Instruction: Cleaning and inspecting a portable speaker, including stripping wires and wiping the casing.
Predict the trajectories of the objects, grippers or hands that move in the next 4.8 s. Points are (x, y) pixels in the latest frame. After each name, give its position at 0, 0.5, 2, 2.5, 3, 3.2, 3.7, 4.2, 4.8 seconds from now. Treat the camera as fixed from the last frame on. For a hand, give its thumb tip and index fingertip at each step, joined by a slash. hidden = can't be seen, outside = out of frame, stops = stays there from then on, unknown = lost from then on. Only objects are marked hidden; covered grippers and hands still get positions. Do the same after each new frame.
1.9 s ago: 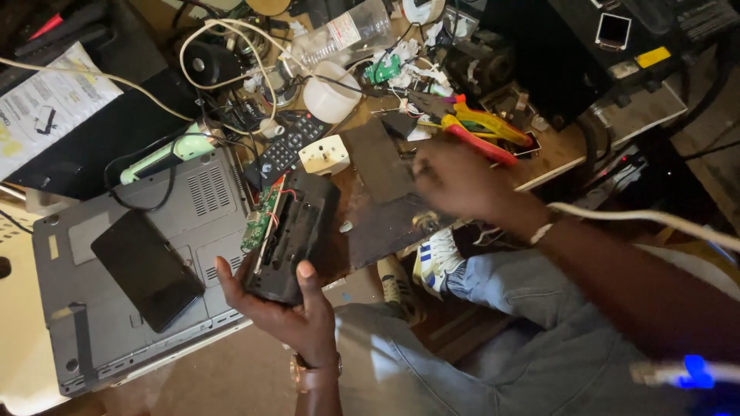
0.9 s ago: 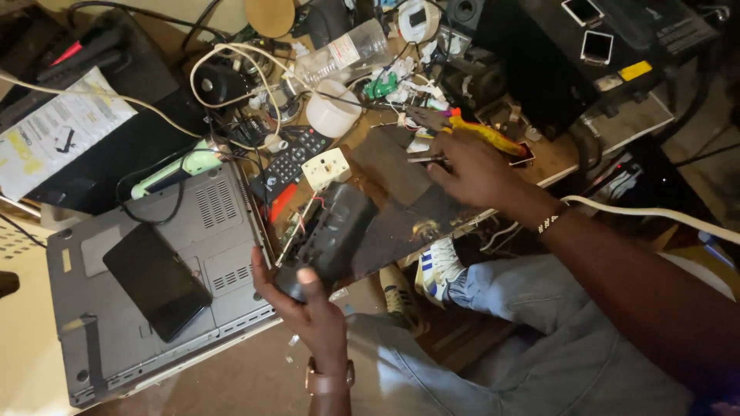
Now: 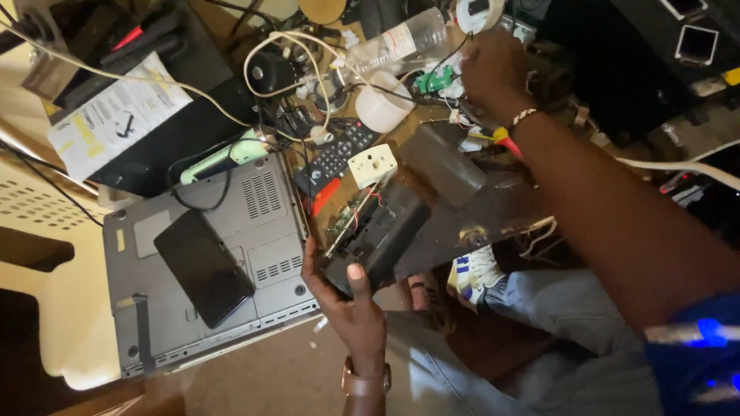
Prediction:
black portable speaker: (377, 237) (380, 246) (374, 250) (393, 248) (389, 240) (364, 249) (373, 258) (419, 247) (426, 253)
crumpled white tissue: (458, 76) (534, 11) (516, 53) (523, 156) (539, 157) (523, 203) (478, 226) (497, 228) (497, 224)
left hand: (352, 265)/(309, 242) (356, 275)/(311, 247) (349, 274)/(307, 250) (411, 271)/(326, 246) (404, 263)/(341, 247) (343, 296)/(368, 243) (346, 296)/(409, 255) (446, 282)/(386, 251) (441, 298)/(399, 252)
right hand: (471, 61)/(471, 65) outside (520, 34)/outside (508, 159)/(522, 154) (525, 176)/(520, 157) (520, 193)/(508, 204) (496, 232)/(467, 213) (496, 220)/(474, 218) (506, 221)/(477, 216)

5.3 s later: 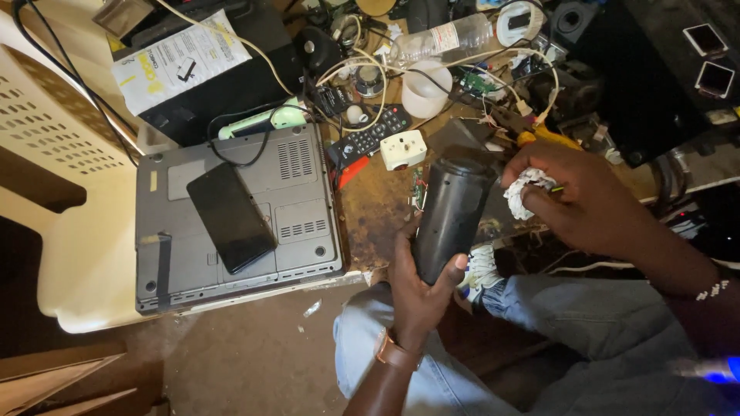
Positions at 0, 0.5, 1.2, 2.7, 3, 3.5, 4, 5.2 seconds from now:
black portable speaker: (451, 216) (450, 215) (448, 212) (419, 224) (421, 225) (424, 227) (424, 222) (418, 225)
crumpled white tissue: (526, 192) (528, 188) (532, 184) (434, 221) (423, 241) (422, 227) (412, 255) (421, 275)
left hand: (462, 257)/(424, 217) (463, 256)/(423, 217) (457, 252)/(427, 223) (392, 221)/(424, 211) (391, 224)/(418, 214) (396, 229)/(426, 219) (394, 229)/(420, 220) (389, 225)/(421, 213)
right hand: (533, 193)/(507, 186) (534, 186)/(508, 179) (534, 183)/(512, 172) (435, 237)/(434, 226) (435, 247)/(419, 238) (428, 241)/(416, 236) (422, 261)/(407, 254) (425, 280)/(409, 282)

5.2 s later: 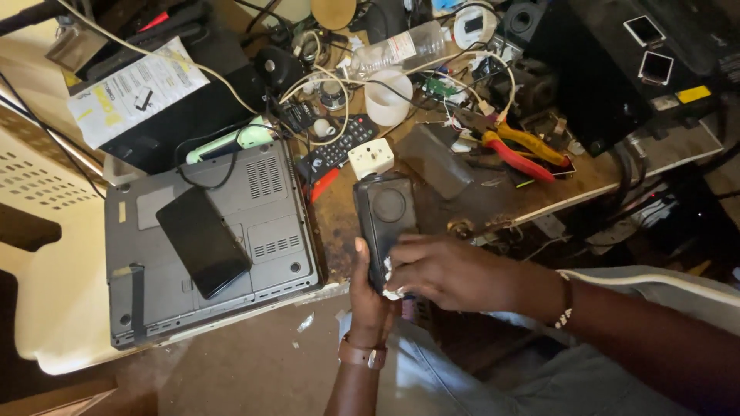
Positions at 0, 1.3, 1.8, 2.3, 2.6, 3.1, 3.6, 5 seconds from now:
black portable speaker: (387, 231) (397, 235) (403, 234) (409, 236) (399, 235) (389, 235) (386, 233) (378, 234)
crumpled white tissue: (391, 281) (439, 238) (390, 215) (410, 191) (417, 189) (405, 254) (401, 271) (416, 248)
left hand: (358, 234)/(390, 219) (368, 233)/(391, 224) (378, 239)/(396, 228) (380, 237)/(399, 229) (366, 240)/(389, 227) (361, 239)/(383, 227) (355, 238)/(385, 219) (343, 245)/(380, 228)
right hand: (396, 285)/(380, 289) (448, 239)/(418, 225) (400, 234)/(393, 227) (415, 208)/(414, 202) (426, 202)/(428, 198) (409, 266)/(413, 262) (421, 274)/(396, 280) (434, 271)/(423, 269)

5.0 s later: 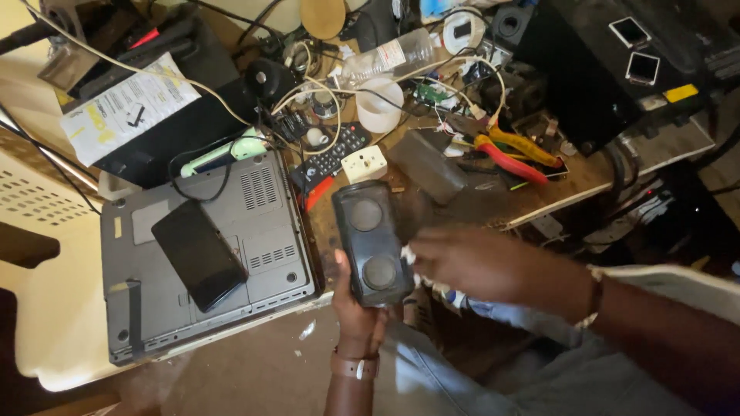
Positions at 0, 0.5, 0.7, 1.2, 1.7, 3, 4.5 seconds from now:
black portable speaker: (372, 243) (373, 240) (378, 240) (382, 238) (385, 242) (446, 267) (383, 234)
crumpled white tissue: (409, 255) (375, 260) (391, 262) (387, 259) (406, 249) (449, 173) (442, 186)
left hand: (337, 255)/(374, 236) (346, 249)/(386, 229) (350, 241)/(377, 229) (355, 248)/(385, 245) (353, 230)/(391, 247) (423, 280)/(420, 249) (395, 261)/(367, 236)
right hand: (428, 278)/(418, 277) (392, 287)/(386, 280) (401, 271)/(391, 268) (389, 271)/(385, 262) (425, 251)/(412, 252) (456, 188)/(458, 184) (451, 200)/(452, 202)

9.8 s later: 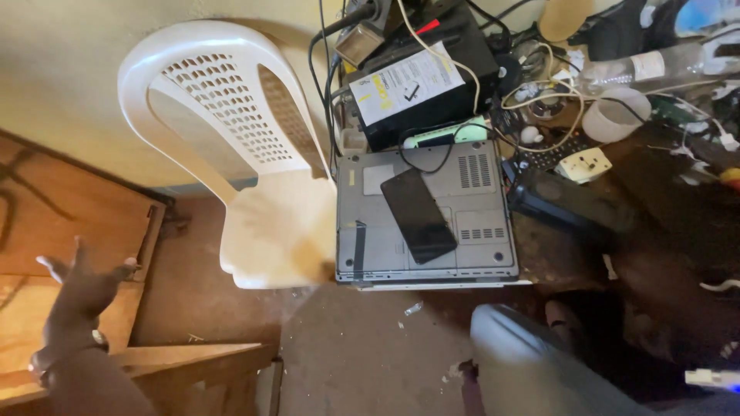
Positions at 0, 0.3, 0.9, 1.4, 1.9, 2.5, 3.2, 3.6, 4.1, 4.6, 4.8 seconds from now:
black portable speaker: (569, 208) (569, 208) (569, 208) (578, 211) (593, 223) (622, 248) (620, 247) (607, 245) (569, 262) (560, 277) (561, 270)
crumpled white tissue: (609, 267) (603, 268) (658, 239) (671, 243) (693, 272) hidden hidden hidden (709, 272) (676, 288) (667, 291)
left hand: (135, 260)/(79, 241) (163, 269)/(103, 245) (547, 293)/(535, 261) (602, 250)/(583, 239) (610, 262)/(589, 236) (686, 285)/(646, 245) (652, 287)/(623, 249) (624, 284)/(593, 249) (580, 264)/(572, 237) (552, 267)/(583, 253) (553, 260)/(578, 241)
right hand: (691, 310)/(700, 278) (604, 286)/(611, 252) (619, 287)/(658, 212) (631, 256)/(649, 208) (643, 287)/(682, 233) (655, 306)/(689, 273) (671, 309)/(696, 265) (659, 316)/(691, 264) (727, 277)/(706, 254) (665, 314)/(669, 294) (653, 321)/(664, 299)

